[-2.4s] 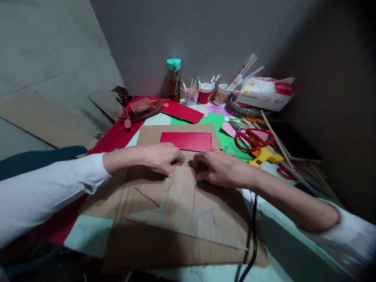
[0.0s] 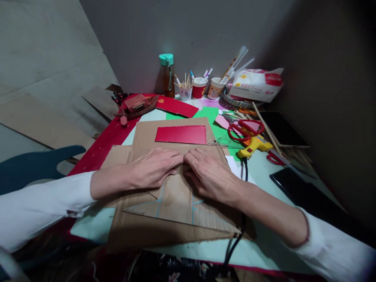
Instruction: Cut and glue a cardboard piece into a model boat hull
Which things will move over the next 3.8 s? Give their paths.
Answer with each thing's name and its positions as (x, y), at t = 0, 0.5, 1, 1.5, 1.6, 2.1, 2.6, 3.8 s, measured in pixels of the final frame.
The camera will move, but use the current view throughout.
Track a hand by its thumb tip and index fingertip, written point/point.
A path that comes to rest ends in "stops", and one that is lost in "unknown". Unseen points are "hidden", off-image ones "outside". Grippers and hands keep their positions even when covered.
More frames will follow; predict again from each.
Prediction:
cardboard boat hull cutout with blue lines: (177, 192) (176, 198) (174, 198) (176, 192) (176, 191) (178, 190) (170, 187) (165, 190)
left hand: (176, 169)/(177, 172) (171, 170)/(169, 181) (165, 171)/(169, 181) (170, 168)/(172, 165) (175, 170)/(176, 166) (170, 167)/(175, 168) (164, 165)/(166, 169) (151, 169)/(162, 173)
right hand: (191, 173)/(186, 168) (194, 174)/(189, 180) (196, 177)/(192, 182) (202, 166)/(200, 170) (198, 164)/(197, 169) (186, 165)/(182, 166) (179, 166)/(177, 167) (173, 174)/(167, 173)

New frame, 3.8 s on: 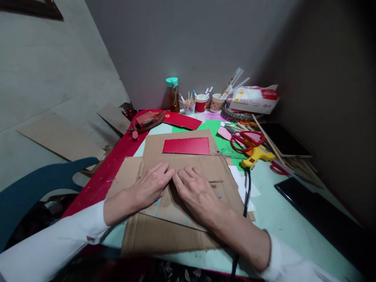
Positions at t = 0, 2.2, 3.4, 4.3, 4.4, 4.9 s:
cardboard boat hull cutout with blue lines: (172, 200) (179, 205) (185, 199) (182, 200) (182, 202) (181, 208)
left hand: (159, 179)/(169, 183) (150, 178)/(150, 169) (180, 176)/(178, 176) (175, 184)/(180, 186) (176, 184)/(179, 189) (171, 188)/(175, 195)
right hand: (180, 184)/(174, 183) (183, 175)/(180, 163) (196, 183)/(194, 180) (199, 189)/(188, 186) (198, 189)/(189, 189) (206, 199)/(197, 199)

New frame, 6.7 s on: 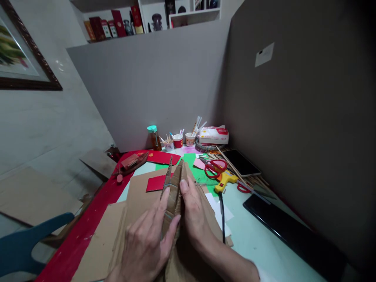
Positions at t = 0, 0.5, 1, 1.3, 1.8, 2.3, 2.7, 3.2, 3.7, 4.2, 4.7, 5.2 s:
cardboard boat hull cutout with blue lines: (175, 213) (175, 206) (168, 222) (165, 229) (162, 235) (163, 241) (159, 233) (157, 228) (162, 239) (166, 241) (160, 234) (166, 242)
left hand: (176, 219)/(173, 190) (176, 211)/(173, 182) (165, 195)/(168, 191) (160, 192)/(161, 179) (159, 192)/(162, 183) (159, 196)/(164, 186) (154, 194)/(161, 186) (157, 195)/(165, 187) (159, 196)/(165, 189) (156, 196)/(161, 187) (142, 189)/(144, 178) (147, 192)/(150, 180)
right hand: (184, 178)/(184, 166) (183, 179)/(181, 171) (177, 188)/(172, 184) (175, 195)/(174, 192) (172, 230)/(163, 211) (171, 210)/(168, 215) (164, 206)/(161, 198) (160, 211)/(159, 207) (166, 217)/(161, 224) (169, 220)/(160, 213) (154, 230)/(167, 200) (153, 215)/(150, 198)

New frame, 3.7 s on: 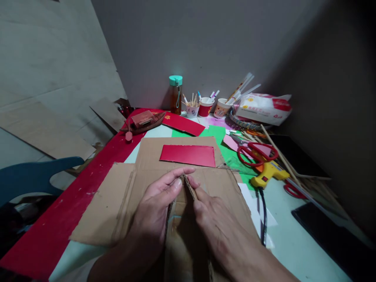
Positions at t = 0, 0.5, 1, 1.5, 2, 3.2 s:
cardboard boat hull cutout with blue lines: (185, 239) (189, 240) (179, 226) (189, 240) (178, 244) (187, 214)
left hand: (184, 176)/(193, 168) (179, 175)/(188, 163) (160, 160)/(164, 145) (168, 166)/(174, 151) (161, 169)/(163, 154) (176, 166)/(183, 159)
right hand: (195, 212)/(178, 207) (195, 212)/(178, 193) (172, 218)/(187, 178) (169, 195)/(167, 171) (169, 196)/(164, 168) (188, 175)/(208, 133)

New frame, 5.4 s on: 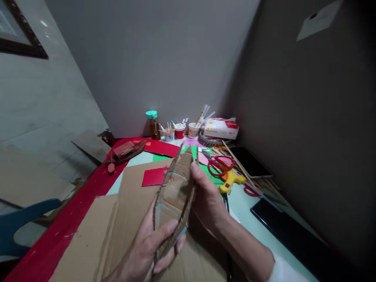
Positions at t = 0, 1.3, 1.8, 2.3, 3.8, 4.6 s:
cardboard boat hull cutout with blue lines: (175, 200) (178, 178) (137, 229) (161, 220) (156, 229) (153, 231)
left hand: (178, 213)/(175, 199) (143, 182)/(146, 177) (108, 174)/(117, 171) (153, 197)/(154, 186) (148, 189)/(156, 182) (148, 194)/(154, 182)

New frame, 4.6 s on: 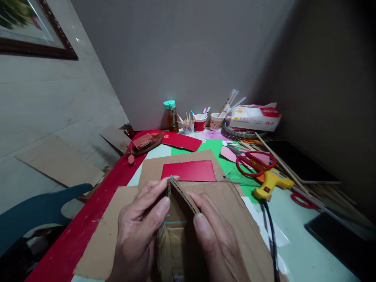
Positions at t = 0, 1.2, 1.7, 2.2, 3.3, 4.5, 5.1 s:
cardboard boat hull cutout with blue lines: (178, 243) (181, 248) (189, 212) (207, 228) (208, 228) (200, 237) (211, 274)
left hand: (170, 194)/(178, 180) (176, 181)/(176, 187) (151, 173)/(148, 178) (165, 197)/(161, 207) (168, 204)/(163, 210) (168, 201)/(164, 208) (178, 190)/(176, 193)
right hand: (193, 212)/(181, 193) (194, 205)/(173, 194) (218, 172)/(211, 166) (172, 231)/(171, 232) (172, 240)/(171, 233) (190, 252)/(186, 267) (199, 209)/(190, 194)

